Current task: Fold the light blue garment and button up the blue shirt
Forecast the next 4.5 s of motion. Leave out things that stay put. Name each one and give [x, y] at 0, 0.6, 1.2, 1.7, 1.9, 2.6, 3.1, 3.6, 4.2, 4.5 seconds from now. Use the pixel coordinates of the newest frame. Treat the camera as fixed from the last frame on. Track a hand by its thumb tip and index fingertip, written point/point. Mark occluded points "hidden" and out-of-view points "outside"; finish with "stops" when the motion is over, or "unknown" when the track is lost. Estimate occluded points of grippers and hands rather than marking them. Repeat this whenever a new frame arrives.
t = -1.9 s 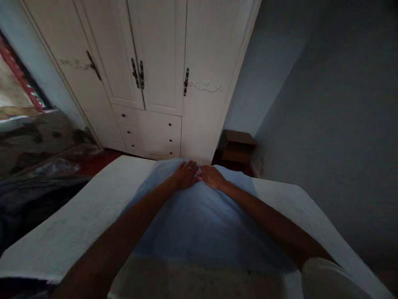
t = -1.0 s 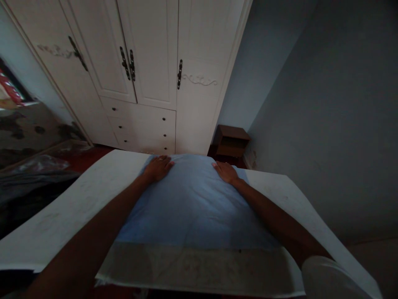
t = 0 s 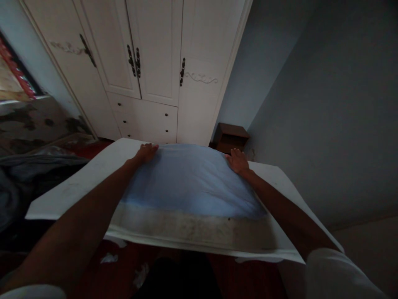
light blue garment: [192, 181] [188, 180] [188, 180] [185, 180] [190, 178] [200, 185] [206, 190] [211, 182] [220, 172] [224, 176]
right hand: [224, 155]/[229, 150] [186, 195]/[184, 180] [184, 197]/[180, 179] [177, 183]/[175, 183] [161, 154]/[165, 160] unknown

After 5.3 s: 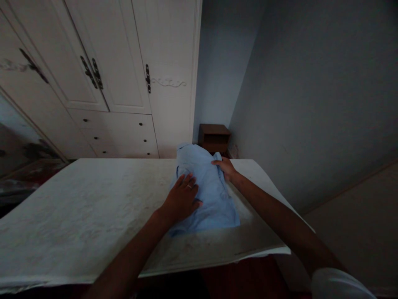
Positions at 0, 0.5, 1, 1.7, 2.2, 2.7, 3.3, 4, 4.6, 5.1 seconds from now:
left hand: [201, 202]/[199, 188] [191, 177]/[190, 168] [185, 167]/[177, 165] [200, 191]/[194, 172] [202, 220]/[198, 193] [200, 207]/[197, 191] [196, 179]/[193, 167] [196, 184]/[192, 170] [193, 179]/[191, 171] [186, 175]/[187, 168]
right hand: [212, 164]/[212, 162] [212, 153]/[216, 147] [185, 149]/[189, 149] [177, 155]/[175, 149] [178, 156]/[176, 152] [187, 148]/[187, 146] [207, 165]/[213, 165] [211, 159]/[214, 162] [222, 181]/[229, 179] [234, 207]/[233, 198]

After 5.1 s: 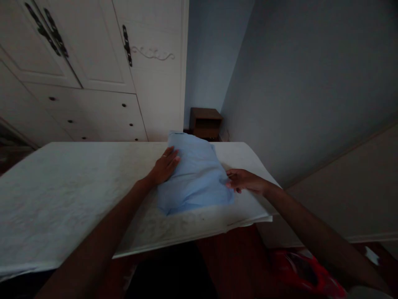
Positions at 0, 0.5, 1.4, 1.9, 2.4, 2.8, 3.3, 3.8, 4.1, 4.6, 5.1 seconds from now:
left hand: [179, 157]/[178, 151] [174, 206]/[164, 178] [156, 211]/[166, 194] [162, 217]/[176, 208] [168, 227]/[177, 212] [171, 215]/[176, 203] [189, 169]/[182, 156] [188, 172]/[182, 157] [188, 171]/[182, 156] [201, 212]/[204, 186] [202, 213]/[207, 190]
right hand: [227, 185]/[225, 178] [229, 188]/[227, 183] [230, 191]/[231, 186] [218, 171]/[215, 163] [172, 150]/[174, 140] [174, 146]/[175, 137] [176, 142]/[178, 135] [183, 139]/[186, 137] [200, 131]/[199, 134] [204, 145]/[208, 147] [208, 143]/[209, 149]

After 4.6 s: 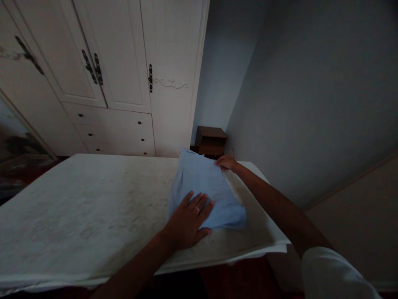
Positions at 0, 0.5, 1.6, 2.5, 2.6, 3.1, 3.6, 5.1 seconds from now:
left hand: [212, 233]/[215, 205] [212, 234]/[217, 209] [186, 228]/[191, 221] [172, 229]/[175, 226] [173, 228]/[173, 225] [172, 226]/[163, 223] [166, 232]/[167, 227] [199, 182]/[194, 169]
right hand: [213, 163]/[216, 165] [217, 161]/[218, 167] [230, 169]/[229, 170] [243, 233]/[236, 232] [242, 236]/[236, 235] [202, 232]/[205, 225] [214, 233]/[208, 232] [195, 171]/[198, 162]

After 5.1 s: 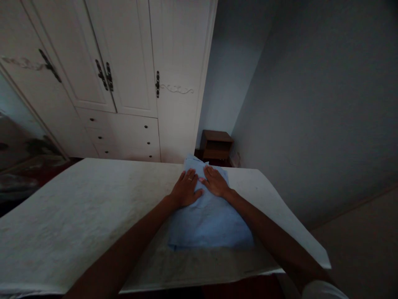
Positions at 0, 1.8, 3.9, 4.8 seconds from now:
light blue garment: [208, 208] [205, 207] [254, 212] [255, 212]
left hand: [202, 190]/[198, 176] [195, 170]/[190, 174] [237, 178]/[231, 164] [258, 242]/[250, 217]
right hand: [199, 179]/[202, 168] [217, 174]/[216, 175] unknown

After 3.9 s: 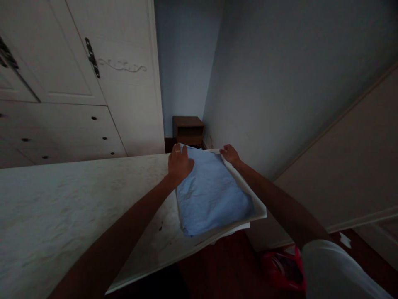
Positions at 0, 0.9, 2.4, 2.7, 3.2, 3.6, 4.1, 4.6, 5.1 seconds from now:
light blue garment: [210, 191] [208, 191] [209, 194] [208, 195] [208, 195] [208, 195] [209, 196] [209, 195] [204, 197]
left hand: [194, 162]/[188, 148] [209, 218]/[205, 197] [189, 237]/[184, 235] [188, 239]/[190, 239] [191, 239]/[186, 229] [187, 236]/[189, 236] [188, 240]/[188, 246] [188, 244]/[189, 253] [200, 245]/[203, 228]

